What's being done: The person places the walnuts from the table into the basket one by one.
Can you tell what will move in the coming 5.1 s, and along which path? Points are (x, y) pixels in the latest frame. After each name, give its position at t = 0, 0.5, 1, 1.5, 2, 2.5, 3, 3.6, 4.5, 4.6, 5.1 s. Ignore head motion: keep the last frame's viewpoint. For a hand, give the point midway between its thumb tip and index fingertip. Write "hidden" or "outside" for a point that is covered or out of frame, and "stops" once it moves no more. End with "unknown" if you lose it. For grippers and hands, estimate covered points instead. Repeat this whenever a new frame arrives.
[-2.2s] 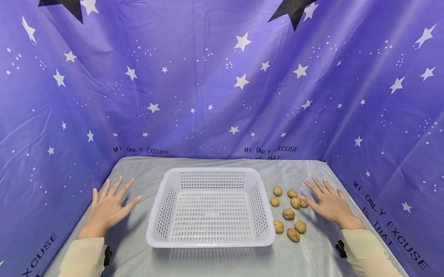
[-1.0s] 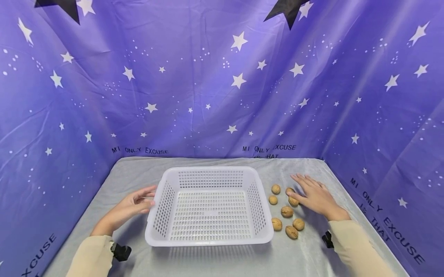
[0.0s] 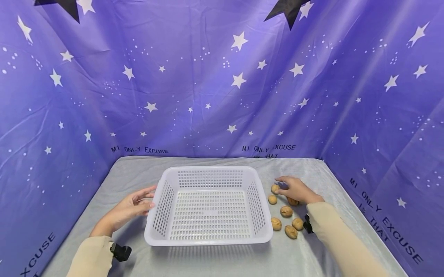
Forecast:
light brown walnut: (275, 189) (275, 187) (274, 175) (256, 164) (219, 170) (191, 188) (185, 195) stops
right hand: (279, 186) (278, 187) (277, 175) (259, 165) (221, 170) (193, 191) (186, 196) (189, 192) (237, 168) (247, 168) (274, 182)

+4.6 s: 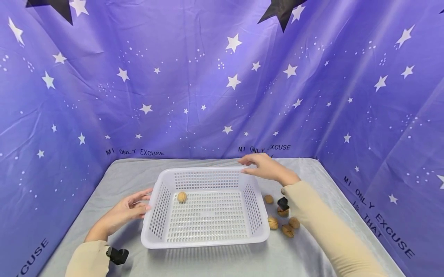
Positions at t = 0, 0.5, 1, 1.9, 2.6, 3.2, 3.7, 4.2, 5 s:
light brown walnut: (268, 199) (268, 199) (269, 198) (269, 179) (232, 168) (201, 186) (196, 196) stops
right hand: (243, 168) (269, 182) (272, 198) (272, 180) (234, 170) (202, 188) (196, 198) (197, 196) (221, 178)

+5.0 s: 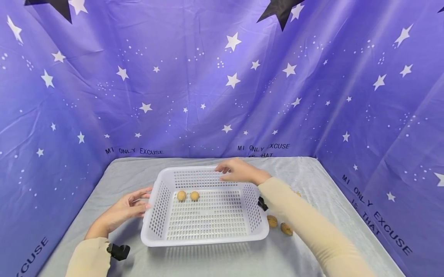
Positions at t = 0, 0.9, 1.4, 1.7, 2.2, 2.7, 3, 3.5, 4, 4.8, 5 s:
light brown walnut: (284, 189) (284, 189) (284, 189) (284, 189) (280, 175) (261, 164) (242, 165) (215, 180) (207, 191) stops
right hand: (220, 176) (279, 180) (286, 189) (286, 188) (282, 174) (262, 164) (242, 166) (214, 181) (206, 193) (207, 191) (210, 187)

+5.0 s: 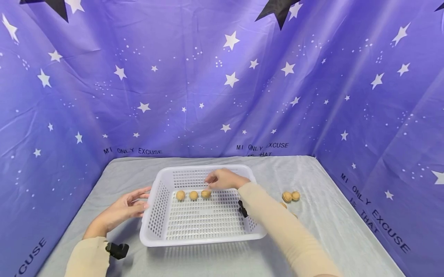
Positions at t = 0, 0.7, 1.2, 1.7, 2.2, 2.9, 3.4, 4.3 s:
light brown walnut: (287, 197) (287, 197) (287, 197) (287, 197) (286, 196) (285, 197) (285, 189) (240, 172)
right hand: (209, 186) (234, 171) (269, 176) (287, 192) (289, 196) (287, 197) (286, 188) (241, 170)

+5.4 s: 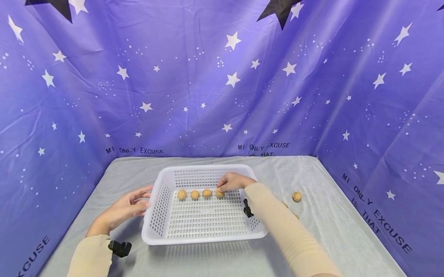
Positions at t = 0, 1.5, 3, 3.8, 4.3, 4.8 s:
light brown walnut: (297, 197) (297, 197) (288, 181) (231, 175) (190, 200) (182, 210)
right hand: (220, 191) (277, 174) (290, 180) (231, 175) (190, 201) (180, 211)

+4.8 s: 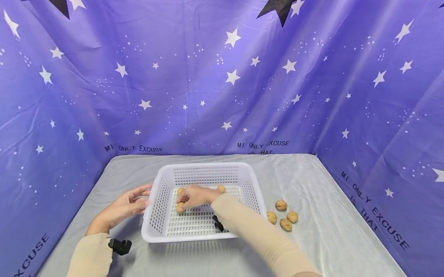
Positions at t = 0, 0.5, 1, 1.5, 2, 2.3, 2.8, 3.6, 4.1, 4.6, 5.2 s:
light brown walnut: (281, 205) (281, 205) (281, 205) (281, 205) (281, 205) (281, 205) (281, 206) (279, 194) (267, 176) (232, 177) (200, 196)
right hand: (179, 209) (181, 206) (192, 196) (220, 187) (259, 181) (273, 188) (282, 203) (282, 194) (269, 177) (232, 179) (201, 198)

